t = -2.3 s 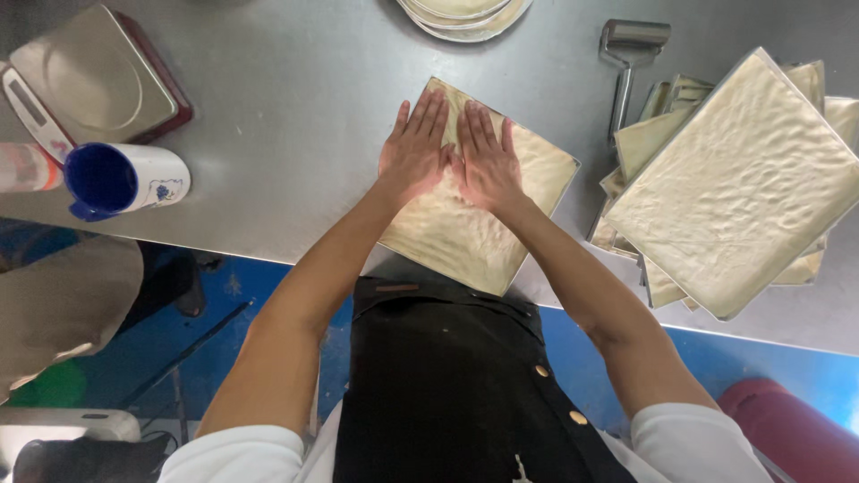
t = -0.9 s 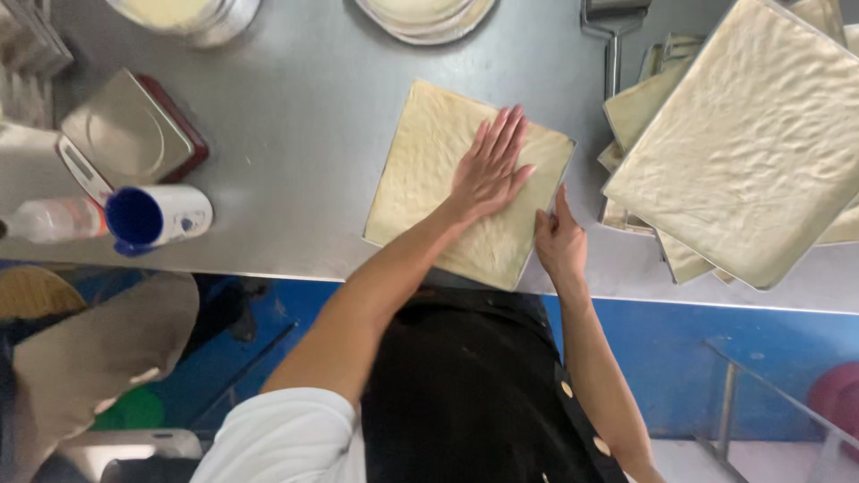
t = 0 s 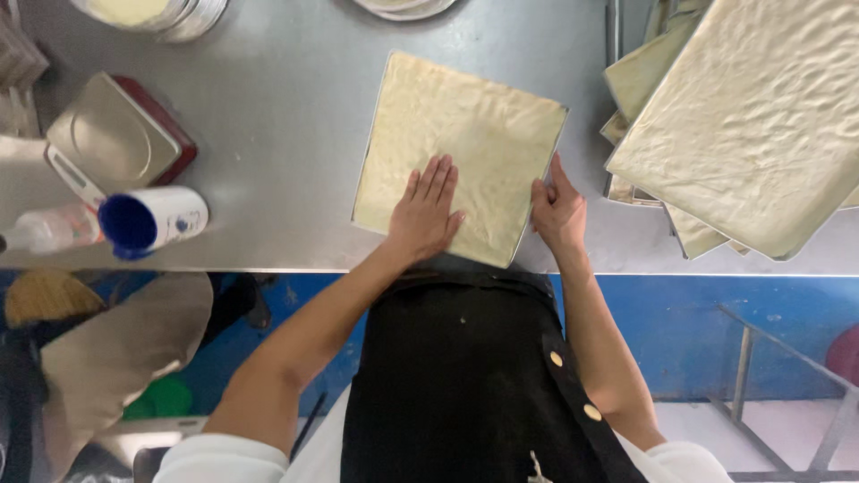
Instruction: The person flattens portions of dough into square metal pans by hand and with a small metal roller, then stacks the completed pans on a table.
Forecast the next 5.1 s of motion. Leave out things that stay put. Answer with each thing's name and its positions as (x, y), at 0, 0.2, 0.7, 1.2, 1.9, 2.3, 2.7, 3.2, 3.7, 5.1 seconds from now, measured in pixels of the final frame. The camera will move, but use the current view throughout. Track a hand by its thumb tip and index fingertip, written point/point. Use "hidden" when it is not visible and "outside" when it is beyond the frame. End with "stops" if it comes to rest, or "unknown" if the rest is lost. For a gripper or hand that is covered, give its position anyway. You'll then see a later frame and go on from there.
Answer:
square metal pan with dough: (459, 158) (457, 156) (461, 151) (457, 163) (463, 177) (457, 168) (439, 162) (436, 174) (432, 167) (561, 170)
left hand: (461, 219)/(449, 172) (467, 189)/(448, 144) (506, 134)/(491, 87) (454, 141)/(430, 100) (507, 166)/(491, 115) (491, 170)/(479, 126) (468, 175)/(455, 127) (490, 200)/(493, 153) (510, 154)/(514, 109) (475, 100)/(484, 73)
right hand: (537, 186)/(553, 155) (536, 183)/(552, 150) (539, 183)/(554, 152) (536, 185)/(550, 155) (533, 183)/(541, 161) (528, 181)/(542, 158) (526, 175)/(533, 149) (524, 171)/(534, 150) (522, 183)/(528, 164) (670, 227)/(680, 207)

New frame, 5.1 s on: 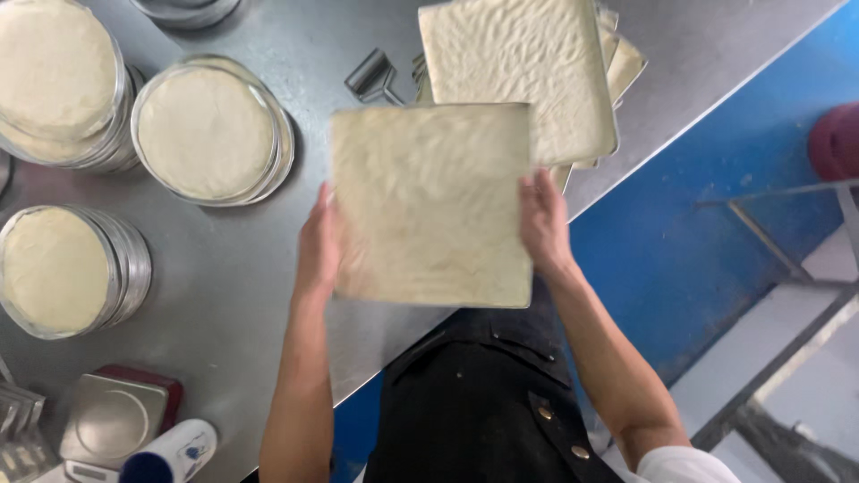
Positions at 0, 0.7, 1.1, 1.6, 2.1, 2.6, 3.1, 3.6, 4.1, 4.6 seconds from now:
square metal pan with dough: (432, 204) (524, 54) (524, 54) hidden hidden hidden hidden hidden hidden hidden
left hand: (326, 205)/(329, 185) (647, 64)/(625, 41) outside outside outside outside outside outside outside outside
right hand: (525, 185)/(524, 169) (765, 142)/(738, 142) outside outside outside outside outside outside outside outside

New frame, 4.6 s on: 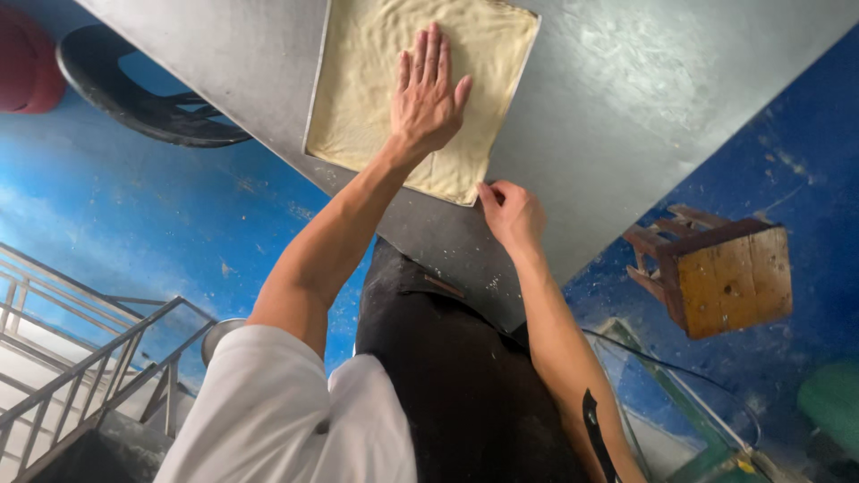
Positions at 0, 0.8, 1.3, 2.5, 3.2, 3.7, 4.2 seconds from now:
square metal pan with dough: (416, 89) (420, 73) (416, 78) (422, 42) hidden hidden hidden
left hand: (460, 80)/(428, 34) (404, 63)/(368, 20) (410, 19)/outside (553, 120)/(550, 75) (667, 151)/(688, 101) outside outside
right hand: (479, 187)/(488, 197) (476, 176)/(478, 190) (477, 177)/(477, 191) (461, 178)/(461, 174) (848, 203)/(825, 192) outside outside

